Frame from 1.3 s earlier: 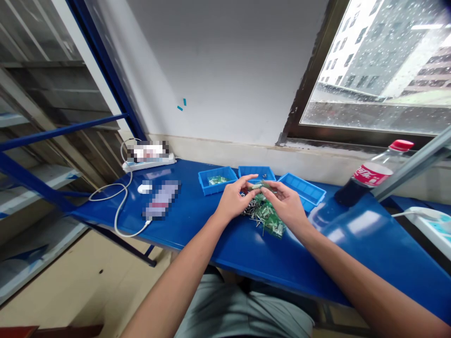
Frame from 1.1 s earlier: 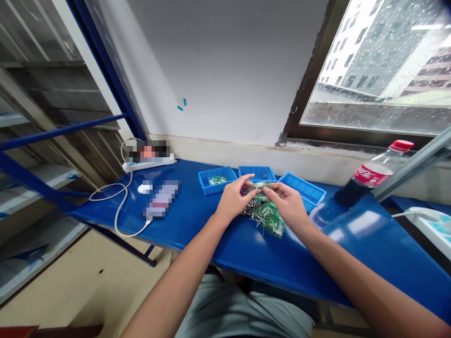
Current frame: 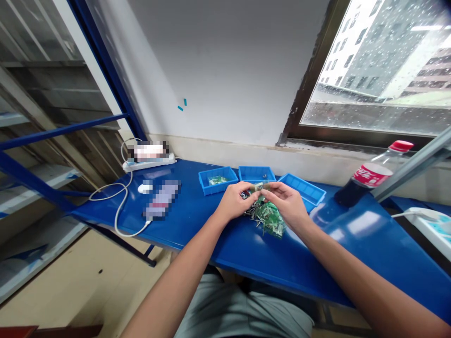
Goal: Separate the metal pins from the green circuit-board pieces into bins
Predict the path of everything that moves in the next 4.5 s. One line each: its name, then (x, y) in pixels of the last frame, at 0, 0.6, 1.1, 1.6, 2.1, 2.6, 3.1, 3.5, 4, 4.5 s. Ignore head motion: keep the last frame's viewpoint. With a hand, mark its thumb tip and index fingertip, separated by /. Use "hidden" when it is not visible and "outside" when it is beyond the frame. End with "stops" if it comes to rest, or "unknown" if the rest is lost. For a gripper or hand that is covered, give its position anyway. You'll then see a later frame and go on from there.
small green circuit-board piece: (259, 187) (267, 186) (259, 186) (269, 190) (259, 186) (268, 188) (260, 186) (239, 172) (230, 175) (220, 178)
left hand: (261, 193)/(258, 195) (260, 199)/(267, 188) (259, 190)/(263, 187) (265, 203)/(269, 187) (261, 191)/(262, 186) (264, 200)/(267, 188) (258, 191)/(259, 185) (232, 177)/(238, 170) (239, 179)/(241, 175) (260, 177)/(263, 178)
right hand: (263, 192)/(264, 188) (268, 187)/(271, 177) (264, 190)/(264, 188) (270, 186)/(268, 179) (265, 189)/(265, 185) (271, 184)/(267, 182) (269, 191)/(267, 183) (264, 199)/(260, 188) (258, 206)/(252, 204) (255, 204)/(251, 202)

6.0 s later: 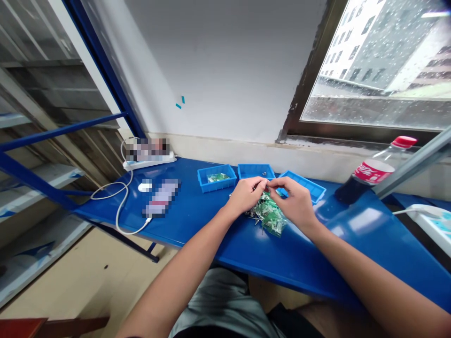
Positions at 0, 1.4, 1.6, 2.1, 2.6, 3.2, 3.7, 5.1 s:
metal pin: (266, 183) (265, 186) (266, 185) (265, 186) (267, 185) (266, 185) (268, 184) (279, 180)
left hand: (267, 183)/(272, 187) (263, 189)/(270, 185) (263, 189)/(270, 174) (267, 187)/(271, 185) (265, 188)/(269, 176) (265, 189)/(269, 186) (266, 188)/(270, 183) (268, 196)/(268, 191)
right hand: (272, 188)/(269, 186) (267, 189)/(268, 187) (268, 191)/(268, 183) (273, 189)/(267, 187) (269, 190)/(267, 183) (270, 187)/(269, 184) (269, 189)/(267, 185) (278, 181)/(282, 179)

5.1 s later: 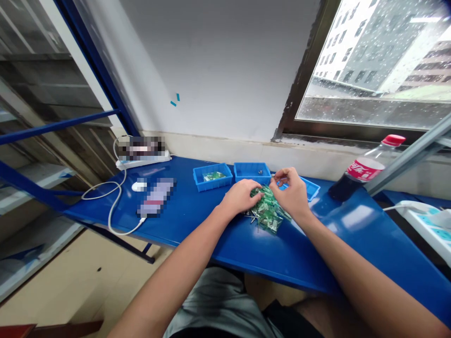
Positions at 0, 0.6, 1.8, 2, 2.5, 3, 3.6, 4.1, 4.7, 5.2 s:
small green circuit-board piece: (256, 192) (258, 192) (259, 178) (266, 179) (260, 178) (266, 180) (261, 177) (265, 179) (262, 177) (262, 181)
metal pin: (274, 178) (264, 174) hidden hidden hidden hidden hidden hidden hidden hidden
left hand: (263, 195)/(264, 190) (261, 194)/(263, 194) (262, 182)/(260, 173) (265, 186)/(266, 175) (263, 181)/(264, 179) (266, 188)/(263, 168) (260, 180)/(262, 174) (267, 188)/(268, 180) (263, 181)/(263, 171) (264, 186)/(269, 180)
right hand: (273, 180)/(277, 178) (267, 180)/(262, 180) (264, 183)/(267, 178) (266, 182)/(270, 177) (269, 178)/(268, 177) (268, 180)/(267, 181) (272, 176)/(269, 176) (269, 179)/(272, 174) (267, 181)/(265, 180) (273, 175)/(269, 177)

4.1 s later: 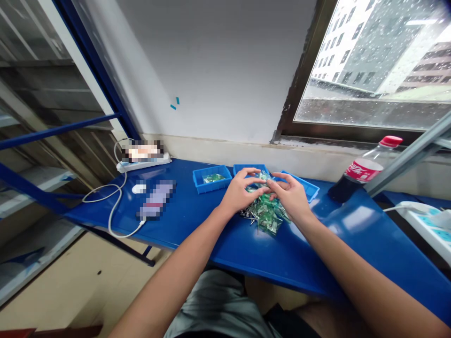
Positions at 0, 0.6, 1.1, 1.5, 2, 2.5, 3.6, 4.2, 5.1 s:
small green circuit-board piece: (264, 180) (261, 178) (261, 182) (255, 174) (234, 175) (216, 177) stops
metal pin: hidden hidden hidden hidden hidden hidden hidden (251, 188) (262, 185)
left hand: (266, 190)/(267, 182) (262, 182)/(262, 172) (263, 187)/(268, 182) (246, 177)/(255, 172) (231, 176)/(230, 180) (255, 181)/(258, 182) (256, 183)/(259, 186) (253, 175)/(258, 178) (260, 192)/(261, 172)
right hand: (268, 180)/(271, 175) (266, 182)/(265, 181) (272, 177)/(268, 178) (267, 181)/(265, 180) (251, 206)/(248, 204) (249, 209)/(245, 209) (249, 208)/(247, 213) (256, 196)/(249, 196) (262, 186)/(264, 181)

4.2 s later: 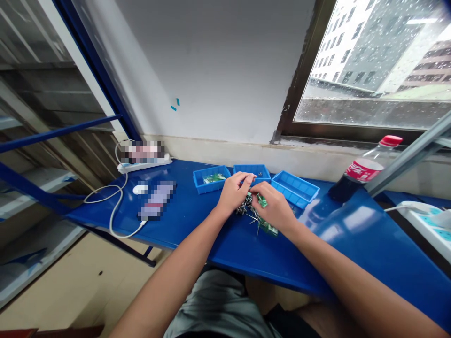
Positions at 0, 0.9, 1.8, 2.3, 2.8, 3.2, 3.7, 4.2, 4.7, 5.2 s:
metal pin: (251, 188) (262, 186) (264, 185) (260, 186) (260, 185) (261, 184) (259, 186) (259, 184) (260, 184) (261, 173)
left hand: (252, 176)/(258, 178) (260, 192)/(261, 172) (263, 187)/(266, 182) (260, 190)/(254, 164) (260, 187)/(256, 168) (261, 185)/(257, 172) (259, 188)/(262, 187) (258, 185)/(262, 181) (258, 186)/(254, 165) (261, 195)/(262, 188)
right hand: (255, 196)/(249, 196) (261, 186)/(264, 181) (262, 189)/(264, 187) (263, 188)/(261, 189) (264, 183)/(262, 189) (259, 188)/(258, 192) (261, 186)/(260, 185) (260, 188)/(260, 189) (263, 186)/(261, 187) (263, 179)/(263, 186)

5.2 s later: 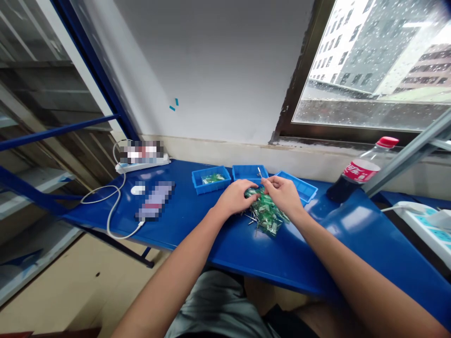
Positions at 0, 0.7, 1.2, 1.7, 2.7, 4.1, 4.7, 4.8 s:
metal pin: (260, 174) (261, 187) hidden hidden hidden hidden hidden hidden
left hand: (260, 196)/(261, 189) (255, 195)/(257, 191) (254, 195)/(256, 192) (253, 195)/(255, 191) (251, 190)/(252, 182) (251, 189)/(252, 180) (251, 189)/(252, 179) (250, 187)/(251, 177)
right hand: (261, 179)/(262, 186) (261, 187)/(262, 193) (252, 178)/(251, 175) (252, 181)/(249, 181) (244, 183)/(250, 183) (248, 178)/(251, 179) (259, 186)/(253, 162) (258, 183)/(255, 157)

